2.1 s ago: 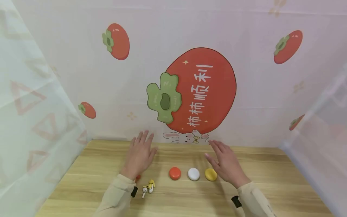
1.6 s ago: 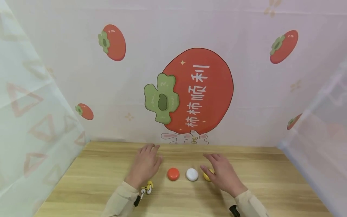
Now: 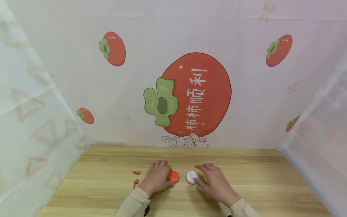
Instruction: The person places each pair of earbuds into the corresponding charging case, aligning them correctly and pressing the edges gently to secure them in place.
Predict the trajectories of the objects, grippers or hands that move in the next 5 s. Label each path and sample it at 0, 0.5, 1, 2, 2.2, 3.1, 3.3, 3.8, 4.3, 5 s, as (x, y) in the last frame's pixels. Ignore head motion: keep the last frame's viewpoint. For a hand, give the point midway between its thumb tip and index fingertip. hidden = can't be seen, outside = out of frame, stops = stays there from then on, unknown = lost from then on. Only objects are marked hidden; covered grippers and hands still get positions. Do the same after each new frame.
red charging case: (173, 177) (174, 175) (175, 168) (180, 161) (182, 161) (188, 162) stops
left hand: (173, 180) (172, 178) (174, 171) (180, 164) (181, 164) (188, 165) (189, 166) (190, 165) (189, 164) (188, 163)
right hand: (195, 174) (196, 174) (196, 170) (194, 165) (194, 164) (190, 167) stops

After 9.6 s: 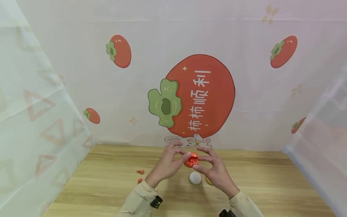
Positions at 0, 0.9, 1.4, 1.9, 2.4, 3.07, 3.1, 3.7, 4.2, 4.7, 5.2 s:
red earbud: (140, 181) (140, 181) (140, 181) (140, 181) (140, 181) hidden hidden hidden (148, 165) (158, 158) (167, 155)
left hand: (190, 158) (167, 147) (149, 154) (144, 159) (143, 170) (140, 180) (140, 180) (138, 181) (148, 169) (159, 160) (169, 158)

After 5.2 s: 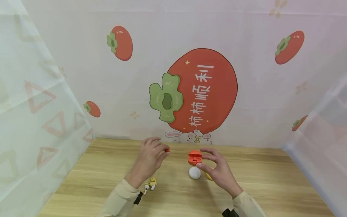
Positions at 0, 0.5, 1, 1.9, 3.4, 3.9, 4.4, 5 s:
red earbud: (168, 151) (172, 151) (175, 150) (182, 149) (184, 151) (184, 150) (185, 151) (187, 153)
left hand: (169, 154) (174, 154) (177, 153) (185, 152) (187, 154) (186, 153) (187, 154) (190, 156)

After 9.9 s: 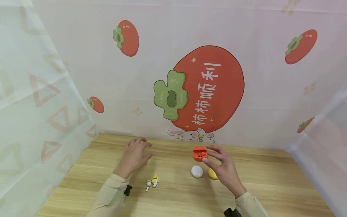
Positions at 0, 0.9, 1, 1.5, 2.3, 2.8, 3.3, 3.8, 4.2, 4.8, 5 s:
red earbud: (143, 162) (143, 162) (143, 162) (144, 162) (150, 157) (159, 152) (168, 151) (169, 153) stops
left hand: (152, 151) (144, 163) (144, 165) (142, 167) (151, 160) (161, 156) (170, 154) (172, 154) (173, 156) stops

